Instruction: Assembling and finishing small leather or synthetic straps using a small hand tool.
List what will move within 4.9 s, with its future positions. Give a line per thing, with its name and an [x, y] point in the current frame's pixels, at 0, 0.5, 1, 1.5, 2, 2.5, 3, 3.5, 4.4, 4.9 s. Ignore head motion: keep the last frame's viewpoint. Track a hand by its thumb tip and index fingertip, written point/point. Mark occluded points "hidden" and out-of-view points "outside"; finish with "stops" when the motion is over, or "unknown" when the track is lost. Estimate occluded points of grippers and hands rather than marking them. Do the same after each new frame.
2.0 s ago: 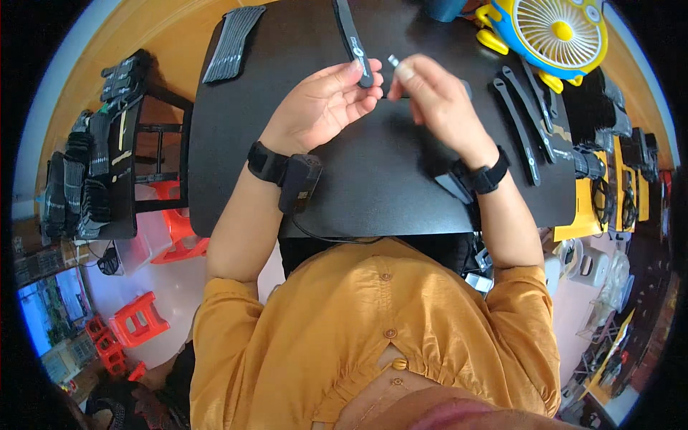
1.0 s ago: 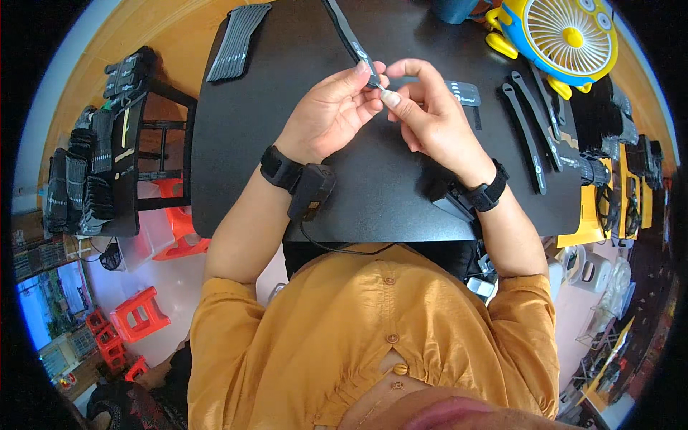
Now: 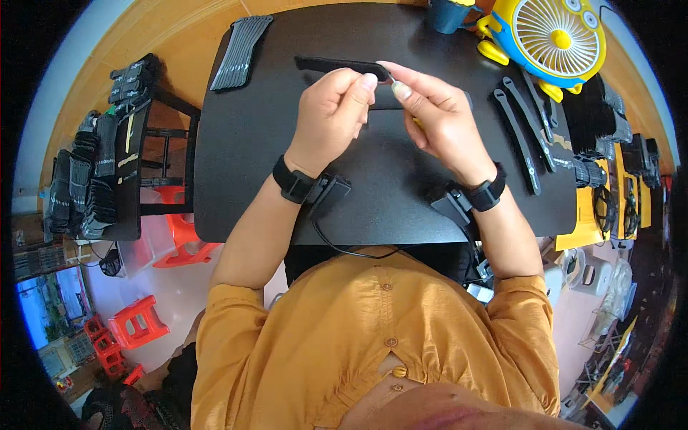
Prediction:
yellow-handled blade tool: [416, 117] [383, 93] [414, 128] [433, 113] [432, 105] [431, 124] [533, 92] [577, 111] [502, 101] [496, 131]
stack of black straps: [340, 66] [353, 64] [355, 63] [398, 51] [384, 63] [363, 91] [378, 78] [319, 68] [357, 85] [345, 93]
black strap with white logo: hidden hidden [381, 69] [413, 66] [403, 78] [396, 100] [496, 62] [584, 76] [454, 77] [414, 116]
left hand: [373, 85]/[368, 104] [373, 88]/[367, 101] [370, 90]/[370, 105] [388, 104]/[383, 115] [402, 110]/[402, 133] [378, 95]/[388, 89] [385, 82]/[396, 86] [331, 56]/[353, 57] [380, 95]/[377, 99] [364, 110]/[356, 115]
right hand: [399, 91]/[381, 68] [391, 103]/[375, 79] [404, 83]/[383, 70] [416, 72]/[412, 85] [410, 76]/[413, 86] [409, 83]/[401, 94] [571, 64]/[561, 65] [619, 86]/[607, 86] [523, 58]/[488, 39] [468, 117]/[470, 125]

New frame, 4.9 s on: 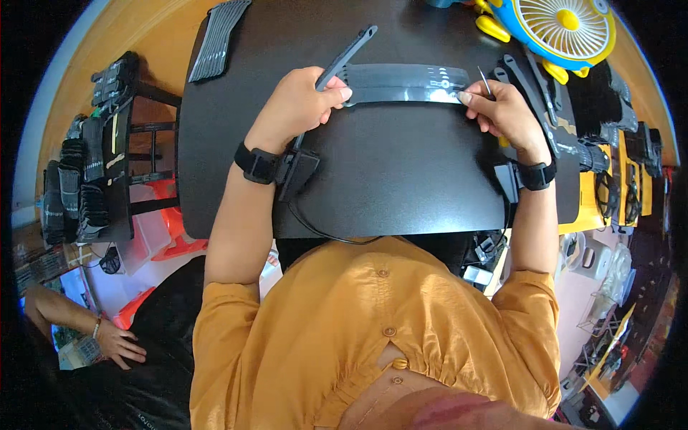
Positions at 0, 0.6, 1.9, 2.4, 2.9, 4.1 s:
yellow-handled blade tool: [495, 112] [495, 109] [447, 124] [452, 91] [387, 90] [384, 92]
stack of black straps: [328, 74] [325, 72] [396, 92] [382, 43] [343, 35] [334, 40]
left hand: [349, 91]/[341, 97] [344, 87]/[328, 97] [405, 111]/[410, 126] [374, 86]/[401, 89] [353, 62]/[380, 61] [350, 65]/[377, 64]
right hand: [463, 97]/[466, 105] [467, 91]/[469, 99] [403, 71]/[406, 86] [447, 47]/[432, 58] [395, 100]/[398, 107] [392, 99]/[387, 101]

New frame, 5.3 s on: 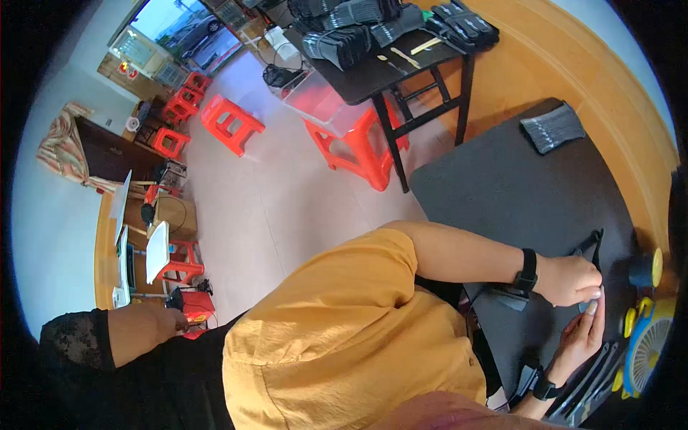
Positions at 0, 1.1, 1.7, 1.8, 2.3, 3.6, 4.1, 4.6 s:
yellow-handled blade tool: hidden [576, 326] [584, 332] [586, 321] [596, 348] [601, 364] [585, 362] [578, 363]
stack of black straps: [589, 245] [608, 269] [609, 297] [597, 269] [595, 311] [590, 262] [577, 244] [566, 238]
black strap with white logo: hidden [602, 291] [606, 307] [587, 298] [620, 329] [610, 324] [584, 304] [574, 301]
left hand: [593, 297]/[585, 292] [590, 287]/[585, 288] [579, 292]/[575, 292] [577, 289]/[580, 287] [570, 309]/[583, 308] [603, 266]/[596, 284] [574, 270]/[568, 266] [561, 261]/[551, 254]
right hand: [594, 304]/[601, 289] [595, 303]/[600, 287] [612, 310]/[609, 304] [591, 297]/[591, 290] [634, 340]/[631, 326] [638, 351]/[635, 335] [599, 329]/[593, 330] [584, 336]/[579, 342]

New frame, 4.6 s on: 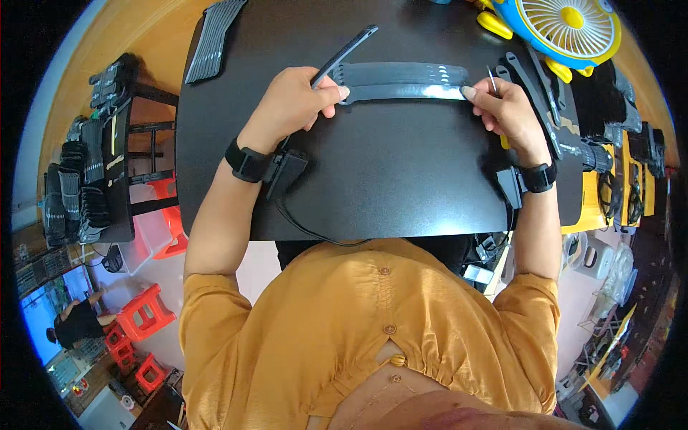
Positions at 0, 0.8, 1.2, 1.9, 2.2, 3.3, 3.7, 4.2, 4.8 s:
yellow-handled blade tool: [499, 114] [499, 115] [507, 113] [447, 82] [442, 93] [366, 87] hidden hidden hidden
stack of black straps: [321, 73] [324, 70] [317, 67] [409, 69] [351, 38] [330, 41] [324, 45] [332, 45] [332, 46]
left hand: [346, 91]/[333, 99] [343, 92]/[329, 98] [342, 87]/[324, 93] [376, 99]/[401, 116] [353, 75]/[381, 81] [335, 61]/[360, 64] [341, 59]/[362, 69] [362, 72]/[355, 88] [361, 73]/[349, 83]
right hand: [469, 92]/[473, 100] [466, 96]/[473, 102] [480, 87]/[485, 89] [429, 28]/[419, 37] [425, 42]/[415, 50] [375, 99]/[373, 97] [372, 91]/[359, 68] stops

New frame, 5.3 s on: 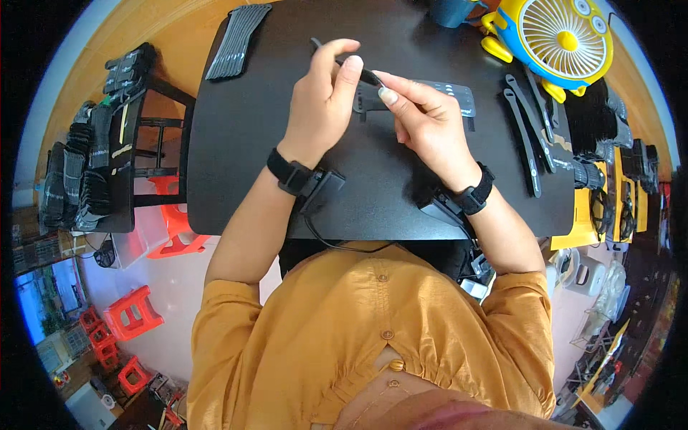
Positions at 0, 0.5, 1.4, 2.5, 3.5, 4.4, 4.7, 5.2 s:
yellow-handled blade tool: hidden [412, 136] [407, 128] [436, 95] [512, 97] [485, 100] [505, 113] [502, 126]
stack of black straps: [342, 61] [355, 62] [369, 58] [393, 57] [375, 70] [341, 60] [331, 60] [357, 81]
black strap with white logo: hidden [373, 84] hidden [394, 97] [494, 51] [432, 78] [423, 85] [416, 114]
left hand: [358, 61]/[352, 59] [358, 70]/[371, 78] [372, 74]/[367, 83] [392, 98]/[396, 101] [364, 85]/[374, 91] [367, 84]/[368, 101] [358, 82]/[354, 86] [359, 111]/[350, 114]
right hand: [385, 94]/[375, 78] [388, 98]/[371, 81] [387, 92]/[374, 78] [401, 83]/[397, 88] [550, 50]/[527, 39] [501, 54]/[471, 55] [489, 72]/[470, 62] [473, 121]/[468, 116]

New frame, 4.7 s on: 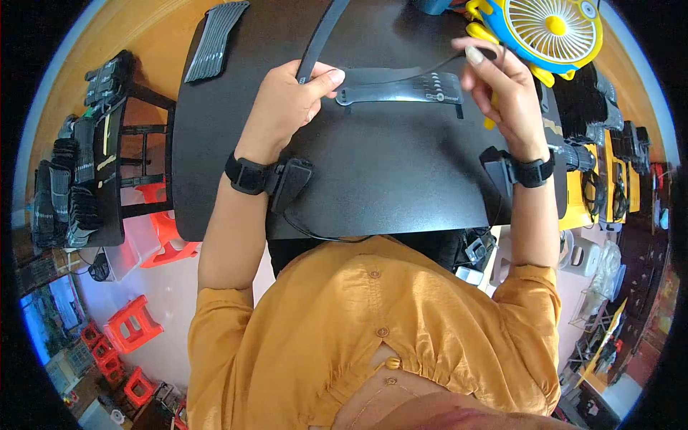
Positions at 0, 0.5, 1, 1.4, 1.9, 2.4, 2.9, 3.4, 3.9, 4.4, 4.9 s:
yellow-handled blade tool: [495, 99] [491, 112] [490, 118] [487, 118] [484, 117] [464, 132] [425, 95] [362, 93] stops
stack of black straps: [312, 54] [340, 74] [328, 70] [329, 66] [331, 64] [356, 48] [388, 58] [329, 39] [333, 42] [327, 42] [323, 41]
black strap with white logo: [409, 74] [401, 103] [401, 104] [398, 101] [395, 101] [402, 96] [402, 96] [402, 96] hidden hidden hidden
left hand: [340, 74]/[336, 78] [342, 104]/[334, 107] [341, 102]/[325, 105] [337, 103]/[319, 105] [335, 101]/[319, 109] [348, 76]/[355, 93] [363, 98]/[386, 113] [327, 60]/[354, 60] stops
right hand: [476, 58]/[456, 48] [461, 108]/[456, 103] [459, 107]/[465, 113] [457, 104]/[462, 111] [455, 104]/[462, 111] [424, 85]/[423, 74] [405, 47]/[396, 62] [369, 104]/[370, 109] [370, 101]/[369, 106] [369, 98]/[372, 112] [367, 103]/[368, 115]

